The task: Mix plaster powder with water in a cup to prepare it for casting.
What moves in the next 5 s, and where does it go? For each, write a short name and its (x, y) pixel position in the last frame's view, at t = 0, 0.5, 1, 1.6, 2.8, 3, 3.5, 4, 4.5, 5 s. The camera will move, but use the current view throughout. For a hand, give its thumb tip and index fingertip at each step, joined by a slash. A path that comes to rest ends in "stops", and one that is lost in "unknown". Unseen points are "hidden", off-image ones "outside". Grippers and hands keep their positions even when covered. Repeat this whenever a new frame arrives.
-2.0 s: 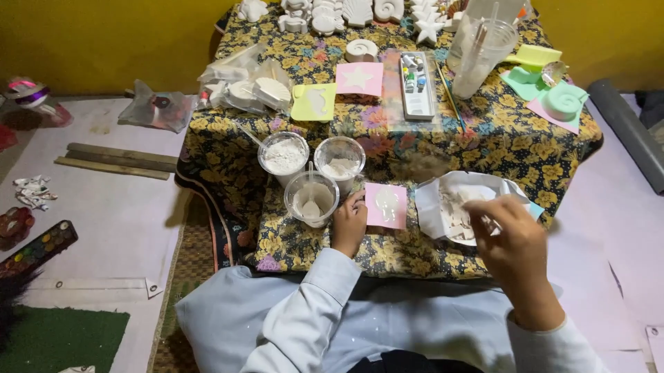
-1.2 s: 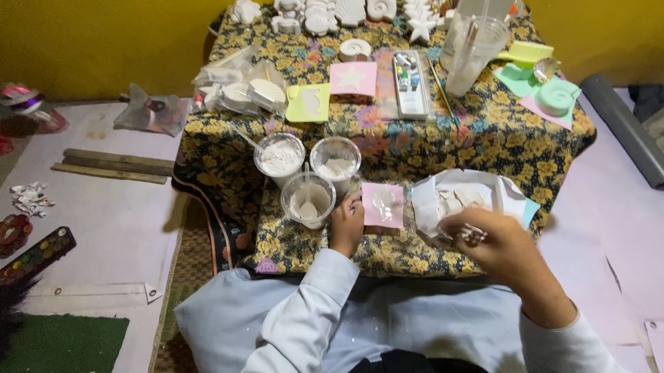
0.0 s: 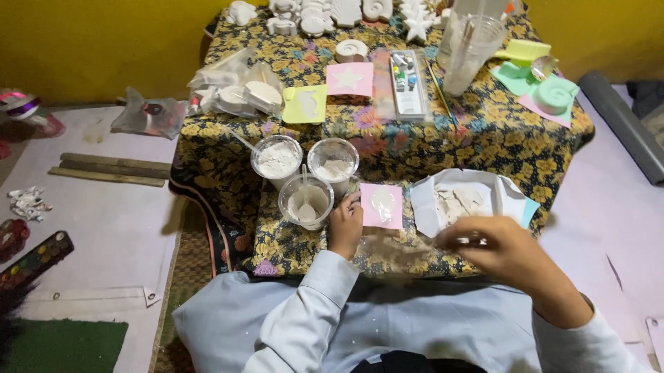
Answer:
woven popsicle-stick fan: (392, 254) (389, 282) (388, 267) (406, 188) (393, 217) (402, 193) (388, 269) (382, 292) (386, 274) (398, 213)
right hand: (454, 250)/(438, 247) (449, 253)/(438, 253) (448, 248)/(443, 243) (459, 234)/(458, 224) (446, 233)/(449, 228) (454, 234)/(454, 224) (439, 250)/(444, 247) (433, 255)/(437, 246) (439, 252)/(447, 242) (456, 226)/(459, 223)

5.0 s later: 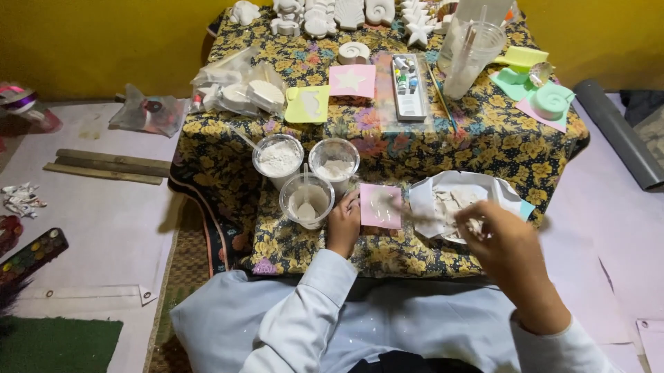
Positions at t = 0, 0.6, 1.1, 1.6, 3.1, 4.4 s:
woven popsicle-stick fan: (399, 212) (406, 244) (415, 250) (406, 274) (414, 307) (409, 241)
left hand: (355, 206)/(361, 190) (354, 207)/(361, 190) (355, 209)/(363, 192) (356, 207)/(362, 190) (383, 304)/(387, 298) (380, 234)/(384, 220)
right hand: (457, 226)/(460, 223) (442, 234)/(445, 232) (445, 226)/(445, 227) (454, 217)/(453, 220) (453, 313)/(442, 299) (451, 214)/(450, 211)

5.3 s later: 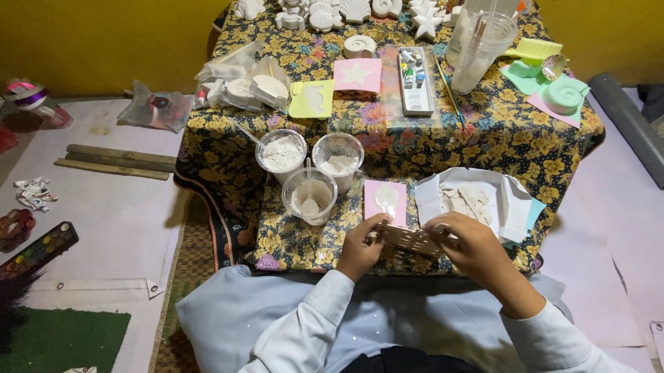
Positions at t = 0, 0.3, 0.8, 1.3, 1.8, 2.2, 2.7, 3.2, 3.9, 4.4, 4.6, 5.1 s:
woven popsicle-stick fan: (410, 238) (411, 204) (401, 246) (395, 259) (405, 219) (389, 257) (390, 260) (400, 226) (418, 173) (447, 148) (444, 154) (445, 176)
left hand: (388, 230)/(391, 212) (356, 208)/(360, 193) (368, 205)/(367, 189) (364, 203)/(366, 187) stops
right hand: (430, 237)/(424, 228) (455, 229)/(454, 220) (453, 247)/(449, 236) (449, 247)/(446, 237) (453, 236)/(448, 225) (446, 248)/(444, 234) (456, 250)/(438, 243) (453, 235)/(444, 221) (469, 218)/(461, 213) (471, 214)/(463, 210) (476, 205)/(471, 197) (484, 228)/(470, 205)

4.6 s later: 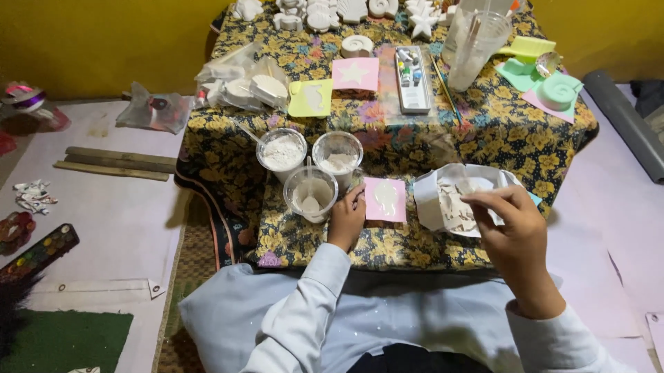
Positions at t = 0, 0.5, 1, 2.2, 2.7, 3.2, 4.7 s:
woven popsicle-stick fan: (441, 153) (442, 175) (403, 218) (393, 272) (411, 210) (441, 149) (418, 182)
right hand: (472, 204)/(467, 196) (480, 227)/(467, 204) (455, 234)/(450, 218) (455, 249)/(449, 235) (475, 229)/(469, 221) (477, 199)/(479, 197) (474, 208)/(483, 205)

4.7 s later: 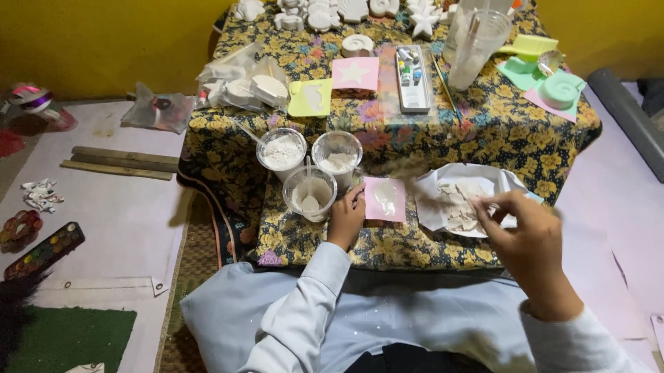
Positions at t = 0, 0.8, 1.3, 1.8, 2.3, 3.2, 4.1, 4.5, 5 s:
woven popsicle-stick fan: (417, 181) (395, 273) (572, 74) (517, 73) (523, 77) stops
pink silicone mold with rounded plaster shape: (385, 199) (385, 199) (385, 199) (385, 199) (385, 199) (385, 199) (404, 200) (357, 96) (310, 65)
left hand: (361, 196)/(364, 184) (360, 197)/(364, 184) (360, 197)/(364, 183) (360, 196)/(364, 184) (364, 199)/(366, 183) (363, 200)/(365, 183) (383, 210)/(388, 187) (332, 119)/(332, 81) (289, 79)/(293, 47)
right hand: (474, 208)/(483, 204) (453, 242)/(466, 238) (618, 150)/(641, 163) (535, 113)/(535, 116) (460, 181)/(451, 175) (404, 199)/(407, 180) (425, 206)/(430, 175) (378, 102)/(389, 66) (328, 78)/(336, 43)

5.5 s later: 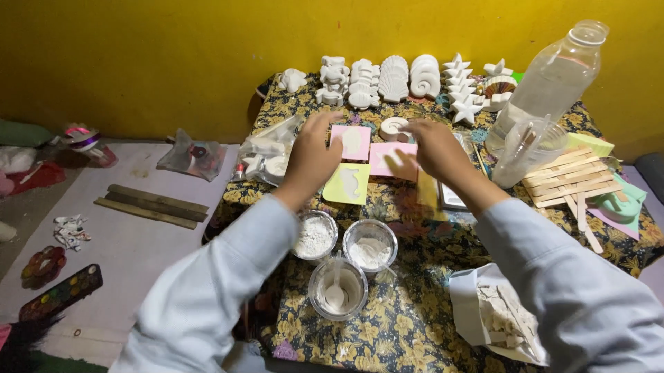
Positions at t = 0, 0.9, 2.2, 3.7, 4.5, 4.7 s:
clear plastic mixing cup with spoon: (338, 289) (355, 295) (421, 272) (427, 278) (428, 273) (425, 269)
clear plastic spoon: (382, 264) (382, 264) (382, 264) (401, 236) (407, 217) (416, 217)
left hand: (337, 139)/(344, 117) (377, 305)/(347, 271) (423, 306)/(415, 267) (439, 311)/(405, 255) (432, 306)/(412, 268) (435, 302)/(412, 265)
right hand: (418, 141)/(399, 132) (422, 328)/(416, 305) (461, 277)/(463, 256) (403, 206)/(406, 221) (443, 195)/(433, 196) (463, 198)/(452, 196)

